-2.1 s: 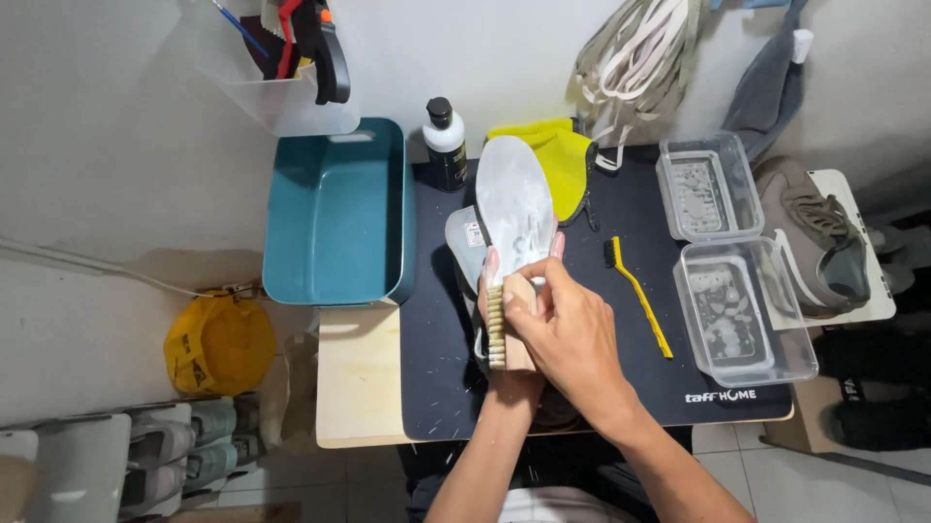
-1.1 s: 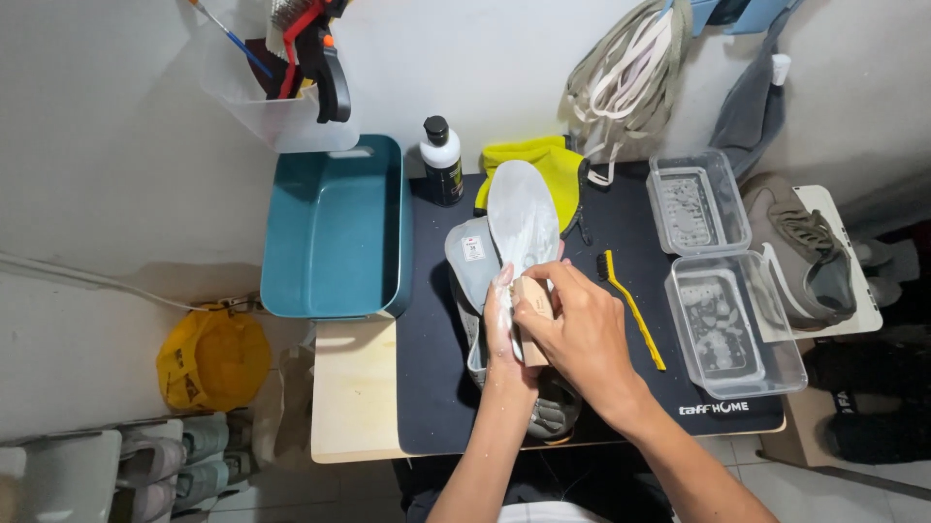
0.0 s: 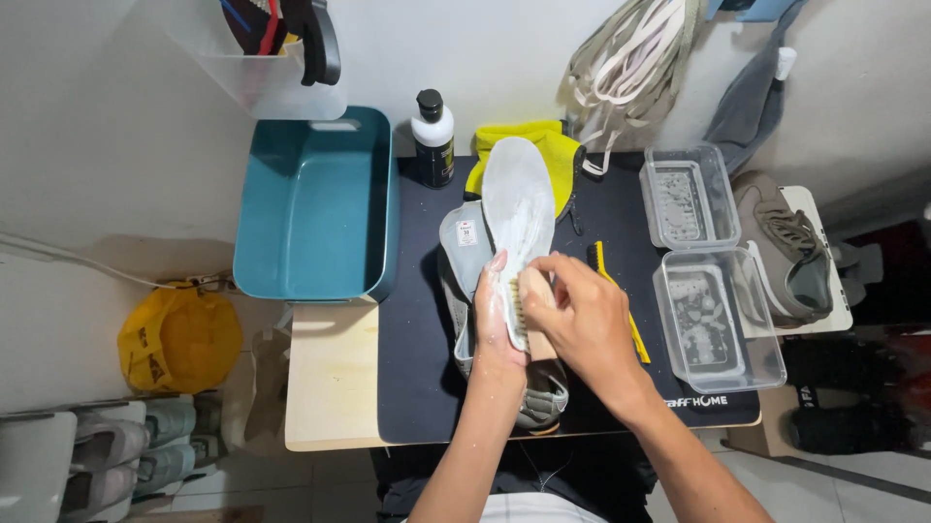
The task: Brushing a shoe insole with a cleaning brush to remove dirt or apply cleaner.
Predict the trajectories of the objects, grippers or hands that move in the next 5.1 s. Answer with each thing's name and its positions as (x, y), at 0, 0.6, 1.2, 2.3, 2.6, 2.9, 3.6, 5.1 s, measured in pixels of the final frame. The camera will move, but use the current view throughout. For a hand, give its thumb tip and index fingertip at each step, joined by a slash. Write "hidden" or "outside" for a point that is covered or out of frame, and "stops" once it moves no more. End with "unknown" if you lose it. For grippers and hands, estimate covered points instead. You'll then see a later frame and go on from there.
white shoe insole: (518, 240) (524, 232) (572, 211) (524, 245) (526, 251) (513, 244) stops
wooden cleaning brush: (532, 312) (532, 287) (578, 282) (544, 284) (543, 271) (526, 324) (543, 269) (574, 257)
left hand: (509, 245)/(546, 240) (514, 239)/(544, 234) (558, 219)/(590, 202) (514, 257)/(537, 249) (523, 257)/(552, 251) (502, 248)/(541, 249) (507, 261)/(523, 244) (493, 288)/(493, 267)
right hand: (524, 295)/(533, 270) (526, 262)/(539, 245) (584, 252)/(597, 226) (543, 264)/(555, 236) (546, 247)/(555, 224) (519, 302)/(531, 277) (538, 251)/(553, 224) (576, 229)/(587, 201)

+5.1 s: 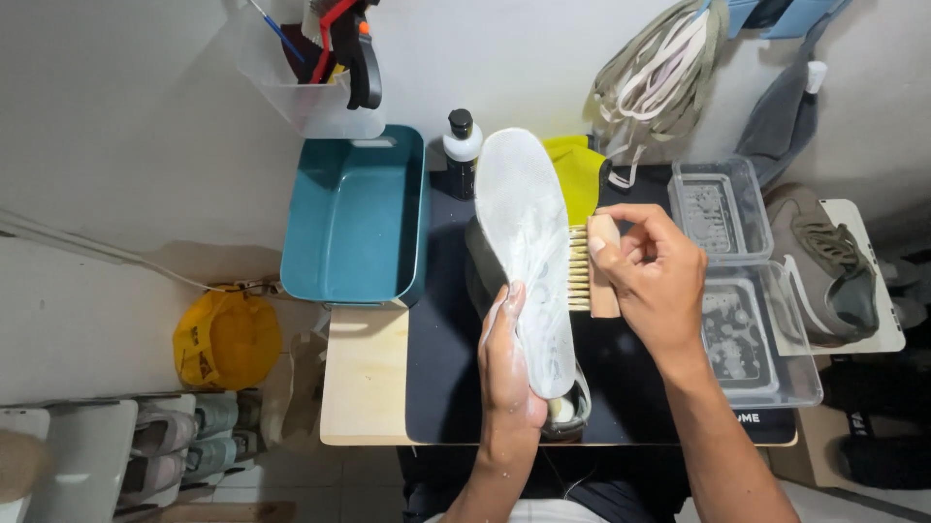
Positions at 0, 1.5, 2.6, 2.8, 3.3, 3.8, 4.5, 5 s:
white shoe insole: (534, 259) (516, 276) (552, 312) (546, 323) (553, 359) (568, 364) (566, 369) (566, 376)
wooden cleaning brush: (595, 267) (547, 360) (593, 277) (584, 292) (568, 304) (576, 279) (566, 326) (551, 317)
left hand: (516, 294)/(518, 275) (479, 256)/(557, 248) (543, 290)/(579, 258) (537, 292)/(566, 255) (520, 251)/(561, 231) (533, 256)/(534, 225) (515, 257)/(550, 225) (508, 238)/(584, 236)
right hand: (597, 240)/(609, 214) (543, 338)/(539, 314) (598, 248)/(591, 226) (583, 264)/(581, 239) (556, 277)/(568, 250) (569, 254)/(580, 230) (553, 301)/(558, 277) (565, 238)/(574, 215)

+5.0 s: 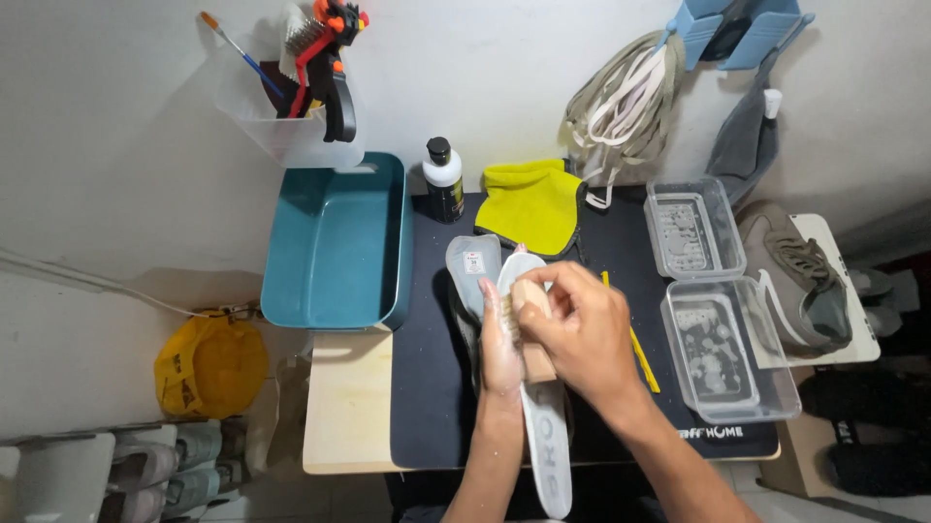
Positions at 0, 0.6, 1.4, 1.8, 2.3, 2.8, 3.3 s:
white shoe insole: (541, 389) (552, 387) (524, 369) (523, 373) (475, 379) stops
wooden cleaning brush: (527, 330) (558, 263) (541, 363) (603, 248) (623, 237) (592, 219) (589, 206)
left hand: (480, 255)/(554, 250) (508, 266)/(554, 247) (467, 273)/(516, 247) (454, 273)/(498, 239) (399, 286)/(456, 248) stops
right hand: (537, 252)/(545, 229) (555, 241)/(567, 218) (529, 340)/(535, 313) (612, 226)/(631, 195) (655, 206)/(620, 210) (581, 237)/(614, 208) (577, 226)/(602, 183)

